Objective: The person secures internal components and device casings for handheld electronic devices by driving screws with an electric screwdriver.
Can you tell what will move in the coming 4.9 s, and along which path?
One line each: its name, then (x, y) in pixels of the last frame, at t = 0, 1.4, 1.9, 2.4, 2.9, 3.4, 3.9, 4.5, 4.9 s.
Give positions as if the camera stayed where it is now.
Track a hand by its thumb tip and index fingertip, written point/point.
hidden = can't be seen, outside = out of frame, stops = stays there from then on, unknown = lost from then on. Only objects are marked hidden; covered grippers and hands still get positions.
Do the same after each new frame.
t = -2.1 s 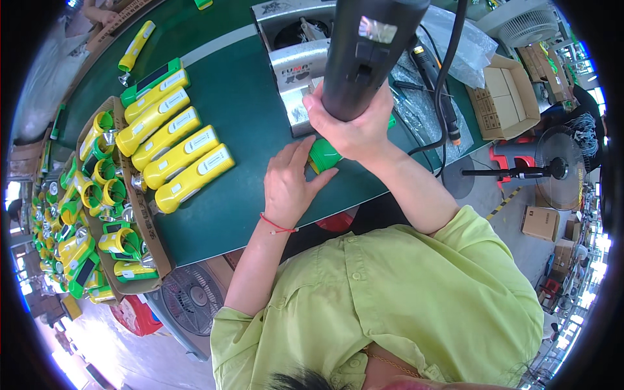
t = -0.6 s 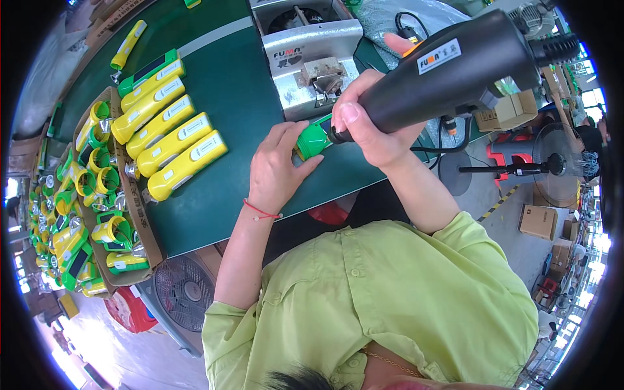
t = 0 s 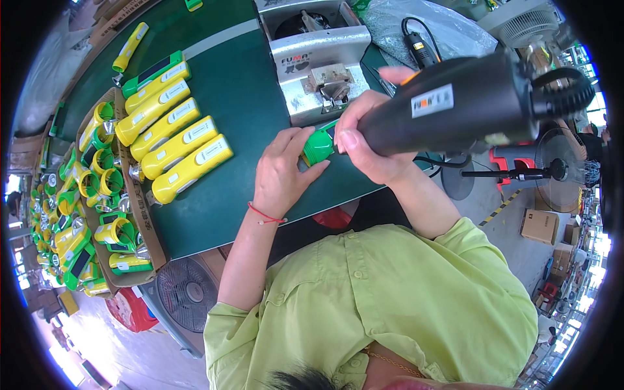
black electric screwdriver: (444, 105) (458, 93) (470, 101) (479, 57) (426, 22) (394, 28) (402, 42) (382, 83) (480, 56)
green and yellow solar flashlight: (330, 139) outside (190, 3) stops
green and yellow solar flashlight: hidden outside outside (253, 183) (304, 157) (312, 161) (315, 156) (308, 163) (308, 154)
left hand: (322, 165)/(312, 131) outside outside (202, 203)/(218, 176) (315, 170)/(309, 138) (331, 171)/(323, 140) (332, 165)/(325, 134) (330, 167)/(323, 143) (331, 161)/(327, 132)
right hand: (337, 138)/(346, 103) (405, 99)/(433, 63) (416, 96)/(461, 68) (400, 82)/(419, 59) (341, 46)/(378, 17) (341, 47)/(363, 18) (343, 75)/(372, 39) (332, 118)/(349, 75) (398, 59)/(411, 53)

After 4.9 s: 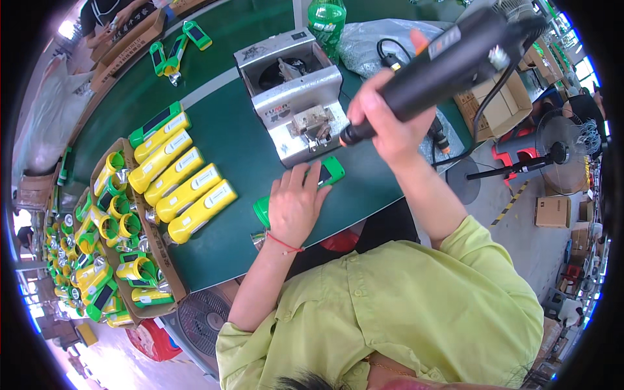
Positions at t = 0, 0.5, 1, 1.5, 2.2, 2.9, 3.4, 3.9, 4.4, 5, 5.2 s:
black electric screwdriver: (441, 70) (348, 57) (429, 95) (422, 95) (425, 96) (452, 110) (468, 126) (461, 123) (432, 115) (410, 94) (405, 74)
green and yellow solar flashlight: (304, 187) (303, 186) (304, 184) (305, 185) (305, 183) (298, 185) (298, 185) (298, 185) (303, 184) (309, 188) (313, 177)
left hand: (327, 190)/(319, 164) (290, 218)/(276, 186) (284, 215)/(274, 187) (285, 217)/(274, 187) (286, 216)/(273, 186) (350, 191)/(343, 178) (346, 192)/(343, 185) (348, 193)/(339, 176) (290, 217)/(278, 196) (287, 220)/(283, 195) (292, 212)/(293, 182)
right hand: (362, 93)/(373, 85) (292, 121)/(296, 56) (355, 128)/(388, 68) (349, 134)/(371, 107) (342, 136)/(367, 103) (376, 137)/(415, 76) (392, 148)/(415, 89) (373, 146)/(402, 95) (349, 139)/(368, 111) (347, 141)/(364, 98) (343, 137)/(351, 107)

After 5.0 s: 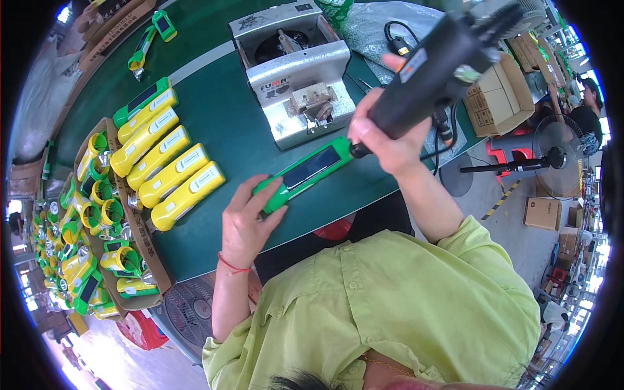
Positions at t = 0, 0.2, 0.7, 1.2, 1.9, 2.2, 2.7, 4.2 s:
black electric screwdriver: (427, 80) (431, 57) (428, 42) (400, 40) (383, 55) (389, 62) (410, 78) (437, 64)
green and yellow solar flashlight: (304, 173) (309, 161) (327, 151) (335, 148) (328, 159) (327, 164) (320, 162) (324, 154)
left hand: (278, 207)/(276, 179) (284, 198)/(287, 166) (306, 192)/(295, 157) (313, 185)/(305, 156) (315, 187)/(305, 151) (314, 188)/(312, 156) (313, 184)/(306, 154) (309, 179)/(299, 149)
right hand: (353, 124)/(376, 78) (353, 119)/(365, 87) (324, 84)/(334, 16) (339, 64)/(331, 41) (308, 103)/(335, 73) (313, 105)/(337, 77) (307, 126)/(319, 110) (341, 108)/(349, 104)

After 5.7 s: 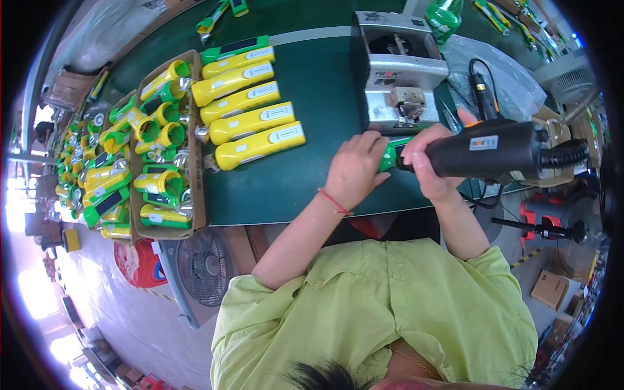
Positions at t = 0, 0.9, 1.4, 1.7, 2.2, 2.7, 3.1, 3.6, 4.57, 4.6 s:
black electric screwdriver: (483, 152) (492, 106) (496, 130) (498, 124) (522, 99) (481, 67) (471, 74) (461, 85) (495, 75) (492, 73)
green and yellow solar flashlight: (398, 152) (307, 82) outside stops
green and yellow solar flashlight: (142, 124) (142, 124) (142, 124) (112, 133) (333, 190) (357, 166) (364, 166) (363, 166) (371, 160) (371, 160)
left hand: (383, 173)/(387, 141) (295, 90)/(293, 65) (206, 33)/(185, 20) (136, 129)/(133, 134) (337, 207)/(346, 167) (374, 172)/(377, 151) (389, 177)/(385, 148) (388, 177)/(384, 149) (368, 183)/(362, 142) (358, 184)/(352, 143)
right hand: (406, 155)/(421, 132) (443, 120)/(478, 68) (453, 133)/(488, 99) (449, 132)/(482, 88) (449, 110)/(486, 87) (426, 73)/(438, 66) (426, 85)/(439, 68) (412, 107)/(437, 76) (437, 73)/(447, 65) (434, 74)/(444, 64)

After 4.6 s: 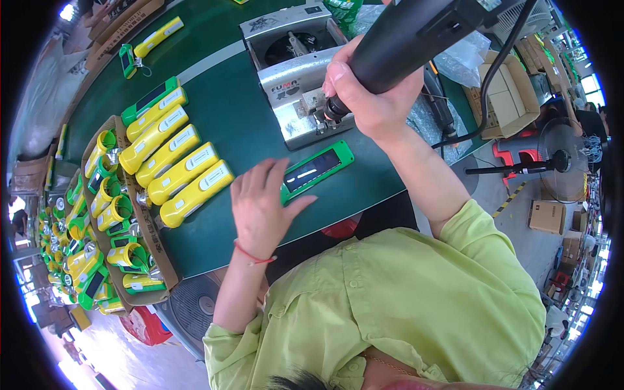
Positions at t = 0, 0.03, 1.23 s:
black electric screwdriver: (409, 41) (406, 40) (369, 70)
green and yellow solar flashlight: (305, 175) (305, 175) (327, 166)
left hand: (309, 197)/(288, 160) (300, 202)/(279, 165) (324, 189)/(303, 162)
right hand: (334, 67)/(344, 51) (332, 68)/(341, 52) (294, 136)/(315, 80)

